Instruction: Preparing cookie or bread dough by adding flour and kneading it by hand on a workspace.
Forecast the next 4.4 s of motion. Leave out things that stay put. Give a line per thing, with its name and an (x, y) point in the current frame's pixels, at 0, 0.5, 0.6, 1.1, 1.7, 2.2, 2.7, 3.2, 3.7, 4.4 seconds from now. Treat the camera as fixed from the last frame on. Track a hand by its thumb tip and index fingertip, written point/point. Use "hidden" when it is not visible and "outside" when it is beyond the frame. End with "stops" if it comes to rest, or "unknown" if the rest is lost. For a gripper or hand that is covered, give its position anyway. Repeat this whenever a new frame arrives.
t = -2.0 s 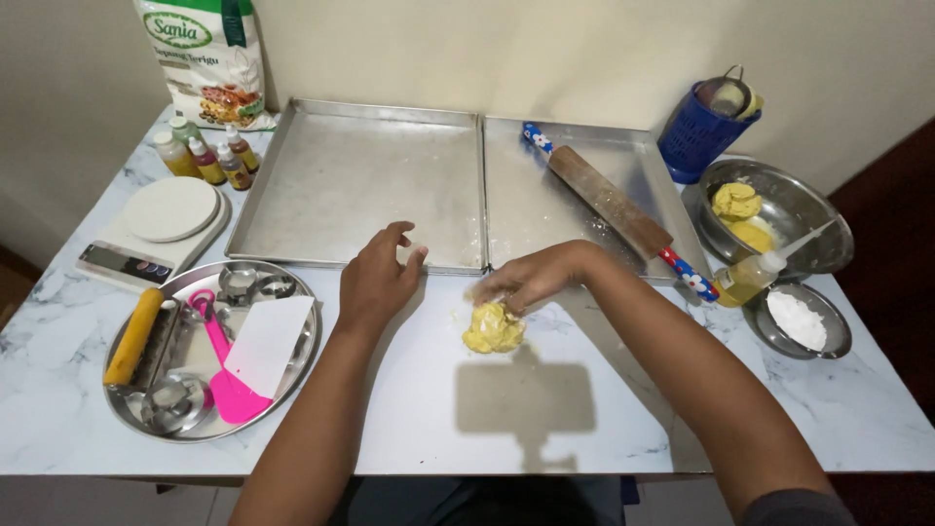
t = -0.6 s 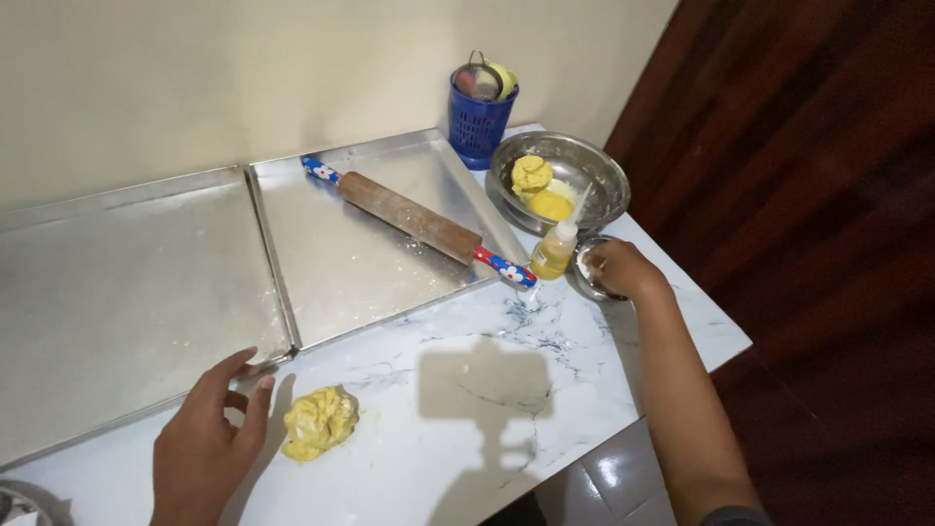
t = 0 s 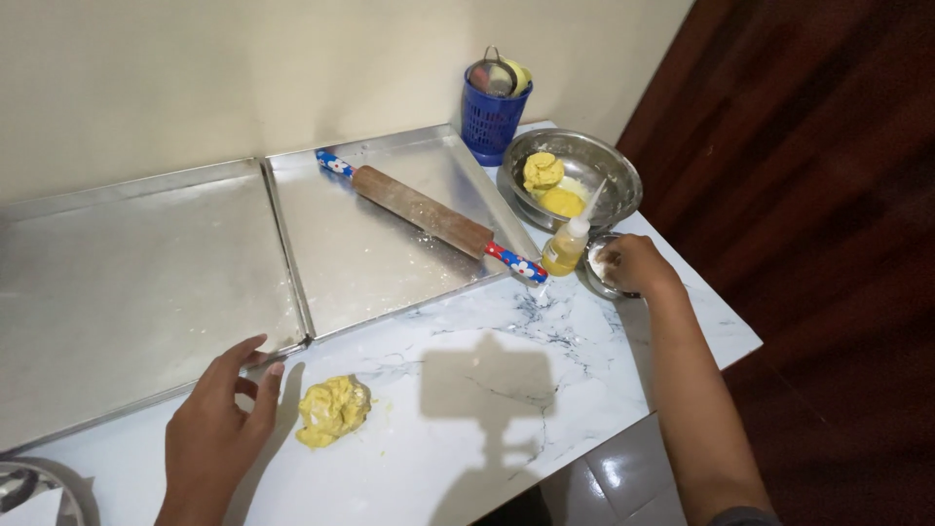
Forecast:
yellow dough lump: (333, 409) (333, 409) (333, 409) (333, 409) (333, 409) (326, 403) (325, 383) (296, 397) (312, 390) (298, 398)
left hand: (279, 375)/(255, 345) (281, 370)/(259, 341) (280, 367)/(260, 339) (259, 352)/(240, 325) (232, 341)/(208, 315) (226, 342)/(204, 315) (221, 341)/(199, 315) (216, 339)/(192, 313) stops
right hand: (609, 274)/(602, 260) (611, 266)/(605, 251) (613, 256)/(607, 243) (566, 267)/(560, 251) (341, 379)/(318, 367) (348, 428)/(298, 374) (344, 411)/(316, 363) (319, 408)/(299, 361) (326, 381)/(294, 359) (328, 390)/(296, 382)

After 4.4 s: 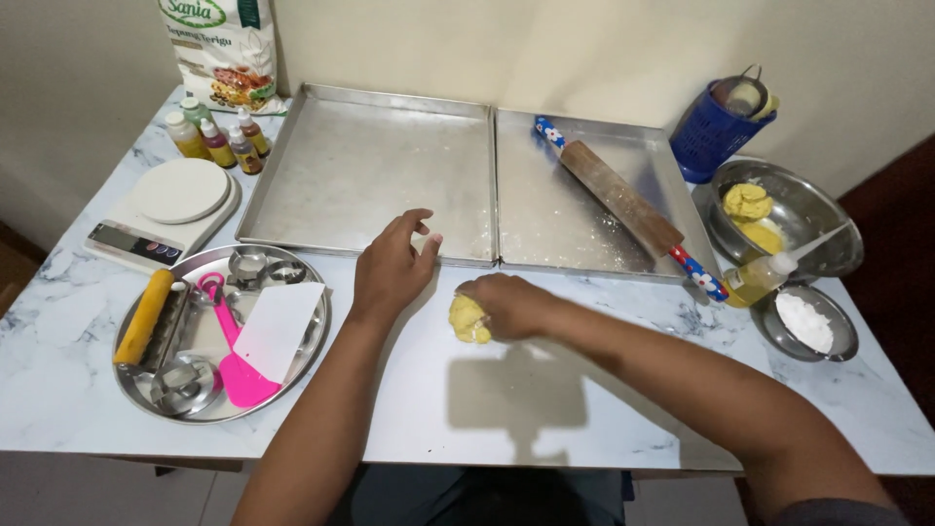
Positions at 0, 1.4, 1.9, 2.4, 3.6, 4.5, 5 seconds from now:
yellow dough lump: (470, 317) (476, 313) (473, 317) (492, 332) (505, 289) (474, 315) (475, 318)
right hand: (490, 323)/(467, 306) (500, 304)/(449, 277) (475, 330)/(440, 295) (501, 356)/(479, 320) (511, 298)/(500, 277) (492, 330)/(469, 306) (493, 312)/(473, 289)

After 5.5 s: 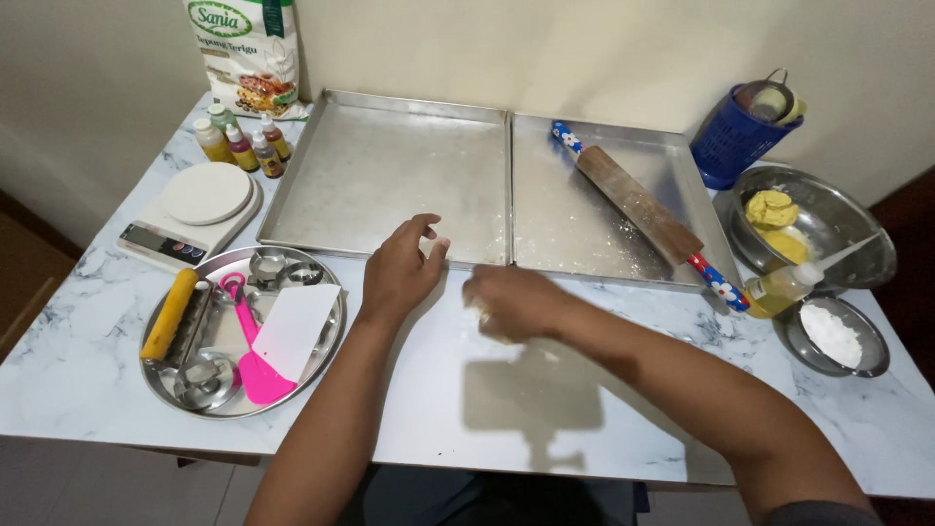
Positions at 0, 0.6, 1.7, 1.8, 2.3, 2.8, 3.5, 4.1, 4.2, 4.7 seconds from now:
yellow dough lump: (491, 319) (518, 319) (508, 316) stops
right hand: (488, 325)/(471, 306) (539, 323)/(499, 290) (525, 299)/(485, 277) (525, 304)/(483, 283) (542, 296)/(495, 267) (583, 283)/(529, 265) (565, 277)/(534, 250) (516, 299)/(504, 263) (515, 313)/(502, 273) (527, 338)/(485, 314)

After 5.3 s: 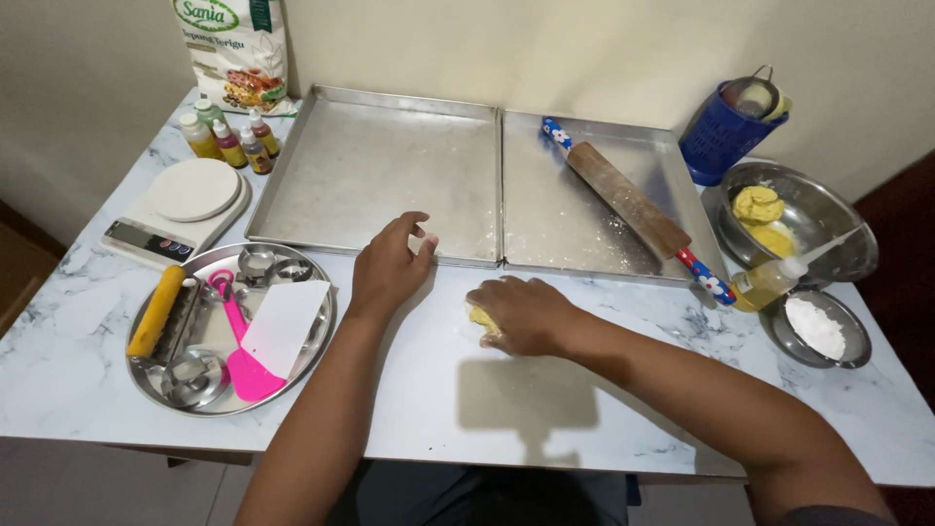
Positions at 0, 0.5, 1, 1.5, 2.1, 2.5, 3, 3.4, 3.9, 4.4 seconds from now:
yellow dough lump: (485, 316) (507, 325) (535, 328) (530, 326) (468, 307) stops
right hand: (481, 345)/(466, 298) (509, 349)/(486, 304) (542, 346)/(514, 309) (534, 334)/(526, 308) (474, 321)/(458, 286) (469, 353)/(446, 344) (544, 337)/(526, 313) (547, 314)/(533, 291) (521, 304)/(499, 282) (540, 334)/(520, 316)

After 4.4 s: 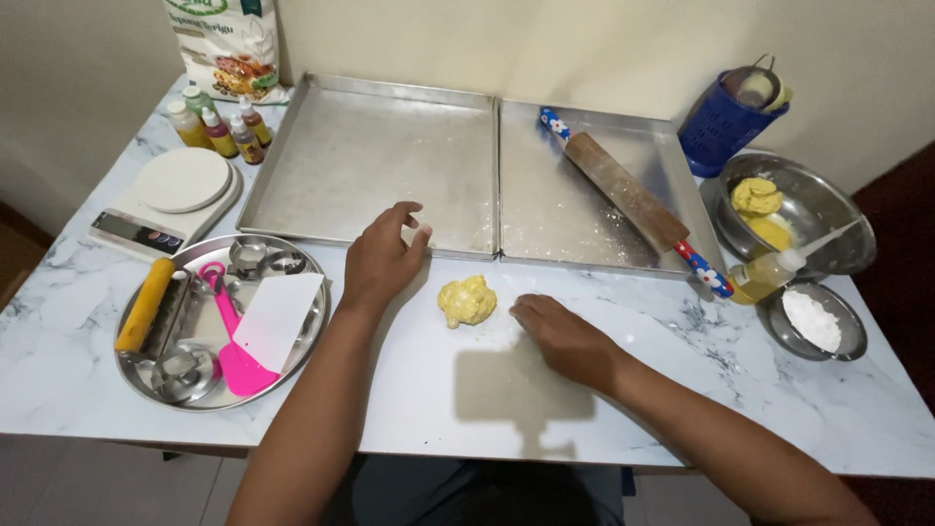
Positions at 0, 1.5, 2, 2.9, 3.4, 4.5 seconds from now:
yellow dough lump: (466, 300) (465, 304) (471, 308) (520, 334) (510, 337) (508, 298)
right hand: (537, 325)/(517, 307) (480, 331)/(473, 297) (489, 301)/(484, 288) (535, 337)/(516, 306) (521, 353)/(503, 319) (527, 305)/(499, 264)

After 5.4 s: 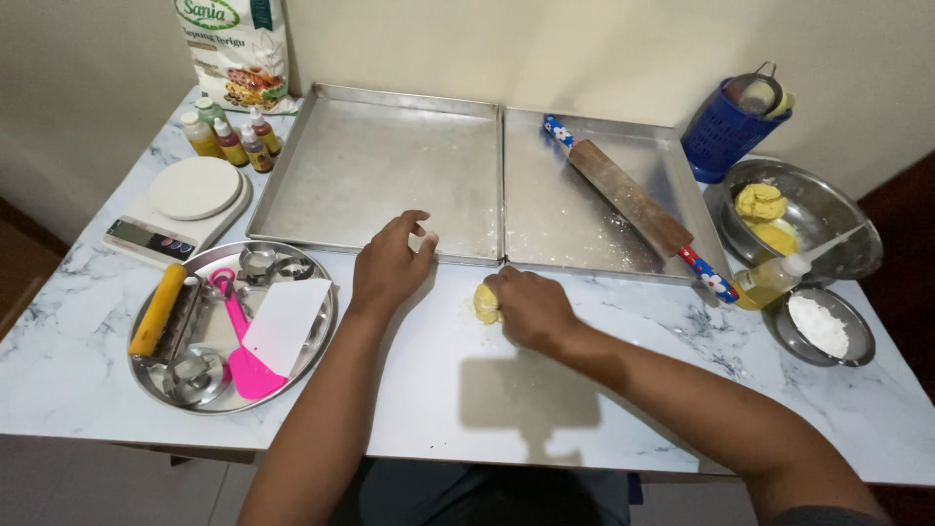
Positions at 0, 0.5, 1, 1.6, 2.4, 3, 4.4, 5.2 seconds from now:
yellow dough lump: (488, 302) (501, 304) (489, 304) (493, 307) (471, 306) (497, 306) (461, 339) (489, 288)
right hand: (508, 309)/(490, 289) (529, 323)/(474, 282) (497, 330)/(473, 301) (518, 319)/(474, 285) (491, 320)/(482, 307) (520, 333)/(505, 293) (482, 362)/(420, 316) (508, 319)/(471, 269)

